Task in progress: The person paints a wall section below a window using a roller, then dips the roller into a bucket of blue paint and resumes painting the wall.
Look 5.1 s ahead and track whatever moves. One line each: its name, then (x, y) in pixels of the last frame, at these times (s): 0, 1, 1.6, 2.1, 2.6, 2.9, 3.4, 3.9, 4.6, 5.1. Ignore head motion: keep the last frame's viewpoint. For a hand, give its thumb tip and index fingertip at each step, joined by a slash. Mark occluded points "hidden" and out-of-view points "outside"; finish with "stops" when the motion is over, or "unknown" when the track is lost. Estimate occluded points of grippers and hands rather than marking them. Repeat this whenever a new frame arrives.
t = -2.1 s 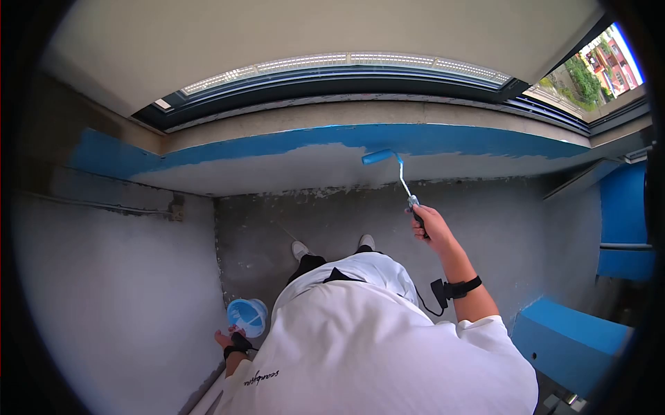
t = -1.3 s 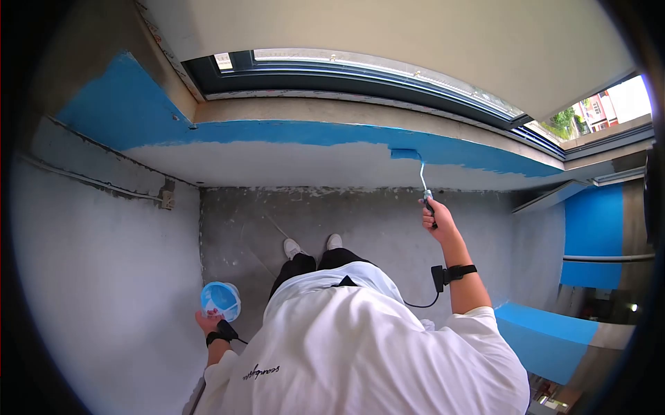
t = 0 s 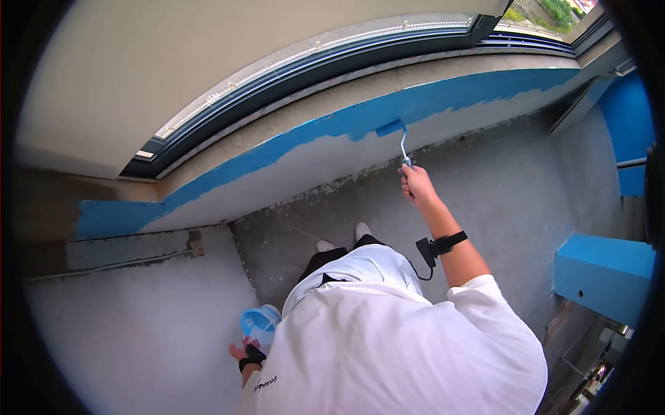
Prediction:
small blue paint roller: (402, 144) (403, 146) (424, 134) (423, 137) (438, 123) (433, 129) (450, 121) (435, 129) (433, 133) (391, 160)
small bucket of blue paint: (261, 324) (270, 335) (268, 336) (263, 325) (261, 326) (265, 324) (254, 316) (263, 322) (266, 339) (260, 329)
left hand: (228, 343)/(239, 341) (239, 368)/(251, 365) (239, 355)/(251, 352) (229, 354)/(241, 352) (232, 347)/(244, 344) (229, 338)/(242, 336) (225, 335)/(238, 333) (227, 341)/(240, 339) (234, 360)/(245, 358) (229, 345)/(240, 345)
right hand: (405, 165)/(402, 172) (411, 163)/(409, 171) (435, 155)/(430, 162) (431, 156)/(427, 163) (453, 153)/(448, 160) (439, 155)/(435, 162) (461, 153)/(455, 159) (441, 146)/(439, 153) (437, 148)/(435, 156) (413, 183)/(409, 190)

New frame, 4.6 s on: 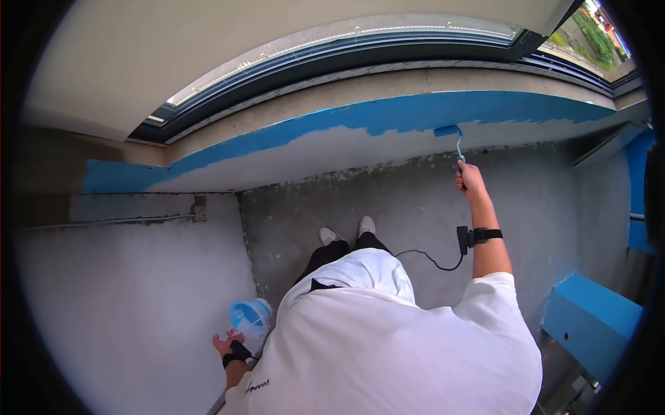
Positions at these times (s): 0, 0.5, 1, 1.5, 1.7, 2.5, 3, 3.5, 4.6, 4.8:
small blue paint roller: (458, 144) (409, 165) (381, 155) (377, 155) (379, 153) (365, 160) (358, 162) (400, 160) (411, 154) (421, 151)
small bucket of blue paint: (250, 319) (246, 308) (241, 291) (242, 301) (244, 301) (232, 280) (230, 288) (229, 281) (262, 317) (264, 322)
left hand: (215, 334)/(226, 334) (213, 318)/(224, 320) (214, 304)/(226, 304) (221, 310)/(229, 310) (226, 310)/(233, 309) (214, 291)/(221, 292) (213, 292)/(218, 294) (210, 287)/(217, 289) (225, 333)/(237, 333) (224, 337)/(236, 338)
right hand: (460, 161)/(456, 169) (428, 195)/(422, 200) (395, 187)/(388, 195) (392, 178)/(385, 188) (399, 186)/(391, 195) (378, 194)/(369, 203) (368, 185)/(361, 192) (410, 196)/(404, 204) (417, 173)/(413, 183) (429, 177)/(425, 187)

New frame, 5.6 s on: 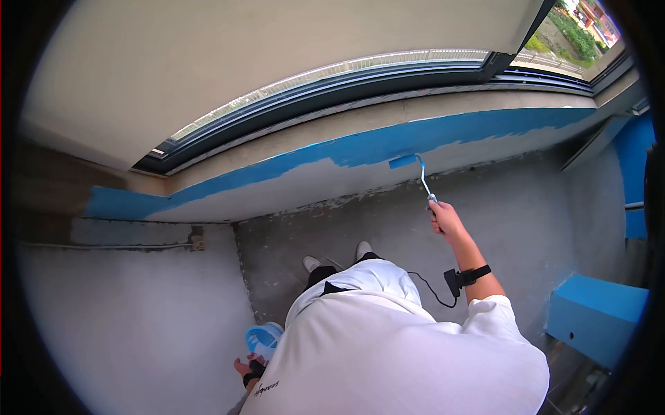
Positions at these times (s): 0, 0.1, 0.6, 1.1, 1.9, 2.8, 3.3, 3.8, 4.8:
small blue paint roller: (423, 177) (422, 172) (417, 173) (403, 176) (344, 187) (338, 189) (331, 192) (321, 191) (328, 195)
small bucket of blue paint: (264, 339) (265, 339) (265, 346) (259, 341) (250, 322) (240, 313) (236, 312) (240, 317) (238, 322)
left hand: (236, 359)/(247, 358) (237, 359)/(247, 359) (234, 363)/(245, 363) (227, 358)/(238, 358) (227, 332)/(236, 333) (224, 319)/(230, 321) (221, 320)/(228, 322) (225, 321)/(232, 323) (221, 329)/(228, 331)
right hand: (431, 200)/(429, 210) (428, 195)/(426, 205) (420, 194)/(418, 204) (412, 201)/(412, 211) (353, 203)/(353, 213) (354, 213)/(350, 223) (343, 208)/(340, 218) (338, 221)/(333, 231) (340, 211)/(336, 220)

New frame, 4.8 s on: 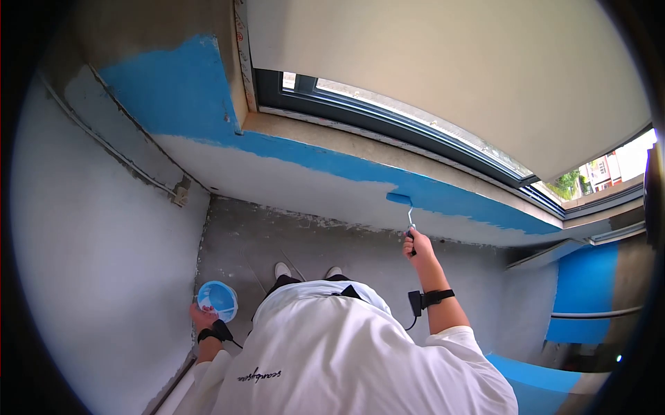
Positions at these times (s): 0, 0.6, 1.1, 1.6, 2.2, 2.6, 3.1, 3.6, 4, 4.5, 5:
small blue paint roller: (409, 214) (420, 208) (434, 208) (422, 212) (413, 214) (412, 211) (407, 209) (410, 208) (422, 209) (413, 211) (417, 210)
small bucket of blue paint: (217, 301) (218, 308) (222, 301) (219, 308) (226, 323) (228, 320) (232, 314) (243, 324) (248, 329) (242, 325) (243, 331)
left hand: (193, 302)/(201, 306) (189, 309)/(200, 313) (184, 303)/(197, 310) (179, 311)/(193, 318) (187, 329)/(201, 333) (187, 325)/(202, 330) (192, 322)/(207, 326) (204, 330)/(218, 335) (208, 337)/(221, 341) stops
right hand: (413, 228)/(408, 234) (419, 224)/(416, 229) (434, 228)/(430, 233) (422, 229)/(418, 234) (411, 225)/(408, 229) (411, 223)/(408, 227) (406, 218)/(404, 221) (407, 220)/(404, 225) (425, 226)/(421, 230) (410, 222)/(407, 226) (416, 223)/(413, 226)

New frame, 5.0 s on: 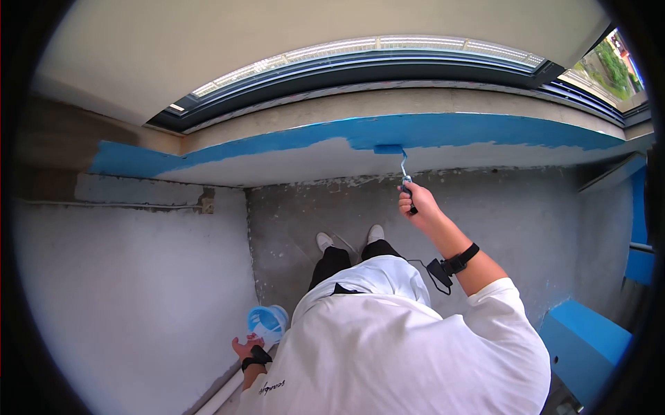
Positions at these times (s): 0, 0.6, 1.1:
small bucket of blue paint: (268, 324) (262, 313) (259, 303)
left hand: (234, 336)/(246, 337) (228, 327)/(240, 330) (229, 311)/(240, 314)
right hand: (405, 182)/(402, 188) (402, 183)/(399, 190) (417, 196)/(412, 205)

